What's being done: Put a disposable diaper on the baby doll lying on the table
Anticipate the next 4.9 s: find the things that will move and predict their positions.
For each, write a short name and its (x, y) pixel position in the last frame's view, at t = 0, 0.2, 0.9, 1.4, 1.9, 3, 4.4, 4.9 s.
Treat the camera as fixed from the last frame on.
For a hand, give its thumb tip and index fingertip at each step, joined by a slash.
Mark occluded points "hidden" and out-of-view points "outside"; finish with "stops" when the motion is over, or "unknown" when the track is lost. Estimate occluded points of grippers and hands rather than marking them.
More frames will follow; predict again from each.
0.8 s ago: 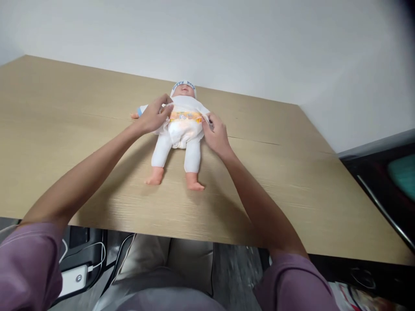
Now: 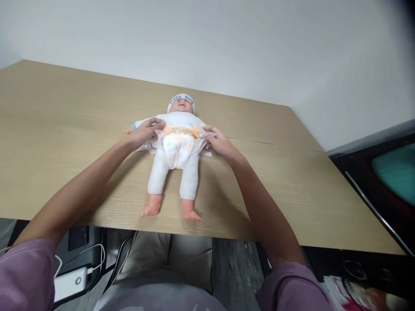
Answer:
white disposable diaper: (178, 146) (178, 146) (180, 150) (176, 154) (177, 153) (175, 151) stops
left hand: (168, 124)/(162, 128) (165, 129)/(159, 130) (186, 133)/(187, 128) (199, 150)/(198, 136) (197, 151)/(198, 137) (160, 140)/(157, 130) (163, 120)/(163, 129) (165, 129)/(158, 136)
right hand: (199, 137)/(201, 133) (214, 137)/(216, 127) (203, 153)/(204, 151) (205, 152)/(212, 157) (194, 136)/(199, 142) (194, 146)/(188, 134) (166, 132)/(162, 121) (169, 132)/(165, 120)

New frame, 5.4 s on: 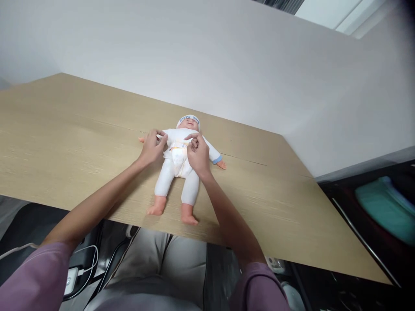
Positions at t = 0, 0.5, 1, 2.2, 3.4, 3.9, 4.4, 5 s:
baby doll in white outfit: (182, 149) (182, 149) (182, 149) (182, 149) (182, 149) (182, 149) (182, 149) (199, 170)
white disposable diaper: (180, 159) (183, 161) (182, 157) (182, 160) (184, 160) (184, 160) (183, 160) (202, 191)
left hand: (168, 135)/(164, 138) (179, 175)/(170, 173) (178, 170)/(168, 173) (177, 170)/(168, 160) (183, 167)/(181, 166) (179, 164)/(176, 163) (162, 149)/(158, 140) (171, 164)/(160, 154)
right hand: (192, 147)/(187, 141) (188, 180)/(188, 181) (183, 174)/(184, 176) (187, 173)/(193, 171) (186, 168)/(189, 175) (190, 171)/(193, 172) (211, 163)/(213, 155) (218, 161)/(216, 154)

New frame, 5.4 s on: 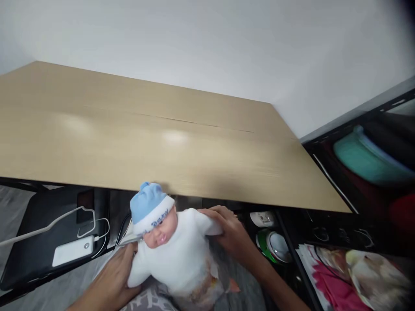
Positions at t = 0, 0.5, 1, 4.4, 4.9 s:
baby doll in white outfit: (182, 259) (170, 250) (167, 252) (159, 247) (158, 247)
white disposable diaper: (204, 289) (187, 273) (186, 275) (201, 210) (208, 244)
left hand: (133, 280)/(143, 252) (131, 278)/(130, 256) (132, 276)/(131, 249) (194, 273)/(191, 259) (194, 275)/(192, 260)
right hand: (216, 228)/(198, 213) (185, 223)/(177, 210) (189, 238)/(187, 236) (189, 210)/(190, 200) unknown

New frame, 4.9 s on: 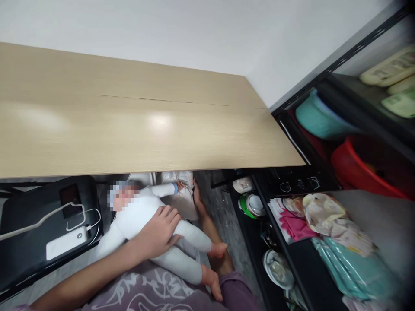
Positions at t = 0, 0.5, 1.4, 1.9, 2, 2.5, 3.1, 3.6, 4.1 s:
baby doll in white outfit: (146, 220) (147, 223) (141, 230) (142, 243) (148, 244) (163, 194) (160, 175) (153, 135) (151, 109)
left hand: (181, 236)/(179, 225) (182, 236)/(180, 224) (114, 239)/(107, 228) (112, 259)/(102, 240) (111, 258)/(101, 238) (125, 190)/(122, 167) (126, 168)/(122, 157) (126, 130)/(116, 126) (128, 103)/(118, 98)

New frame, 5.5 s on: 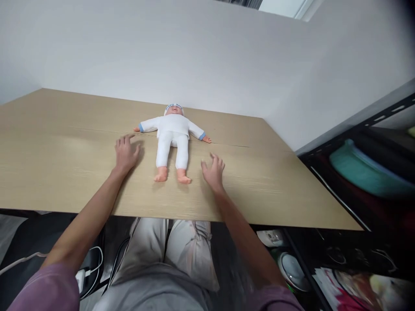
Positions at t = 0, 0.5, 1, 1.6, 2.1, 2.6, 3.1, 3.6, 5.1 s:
baby doll in white outfit: (173, 131) (173, 131) (173, 131) (173, 131) (173, 131) (173, 131) (173, 131) (175, 131) (174, 123)
white disposable diaper: (196, 251) (196, 251) (200, 295) (167, 250) (169, 252) (169, 236) (169, 221) (170, 215) (172, 164)
left hand: (140, 145)/(136, 136) (180, 243)/(177, 243) (200, 287)/(198, 268) (162, 251)/(163, 234) (168, 252)/(167, 240) (150, 252)/(154, 247) (165, 175)/(188, 170) (178, 173)/(184, 176) (189, 131)/(190, 123)
right hand: (204, 162)/(209, 153) (217, 246)/(218, 244) (205, 280)/(209, 256) (172, 258)/(183, 235) (179, 230)/(182, 215) (154, 208)/(160, 186) (154, 206)/(160, 185) (157, 207)/(162, 186) (172, 145)/(172, 141)

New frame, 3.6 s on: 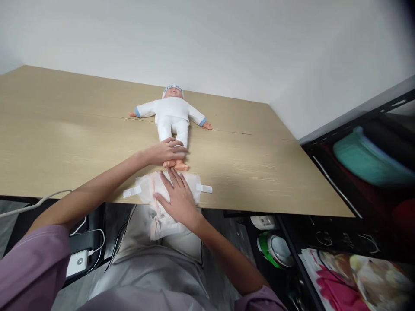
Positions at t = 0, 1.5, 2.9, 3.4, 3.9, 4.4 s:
baby doll in white outfit: (172, 115) (172, 106) (171, 116) stops
white disposable diaper: (167, 201) (170, 151) (171, 151) (171, 152) (174, 130) (172, 121)
left hand: (176, 161)/(181, 163) (188, 114)/(189, 105) (144, 152)/(164, 150) (157, 164)/(162, 153) (163, 121)/(162, 122) (166, 104)/(162, 111)
right hand: (154, 194)/(160, 173) (170, 131)/(169, 126) (194, 156)/(183, 149) (179, 168)/(177, 151) (189, 128)/(187, 133) unknown

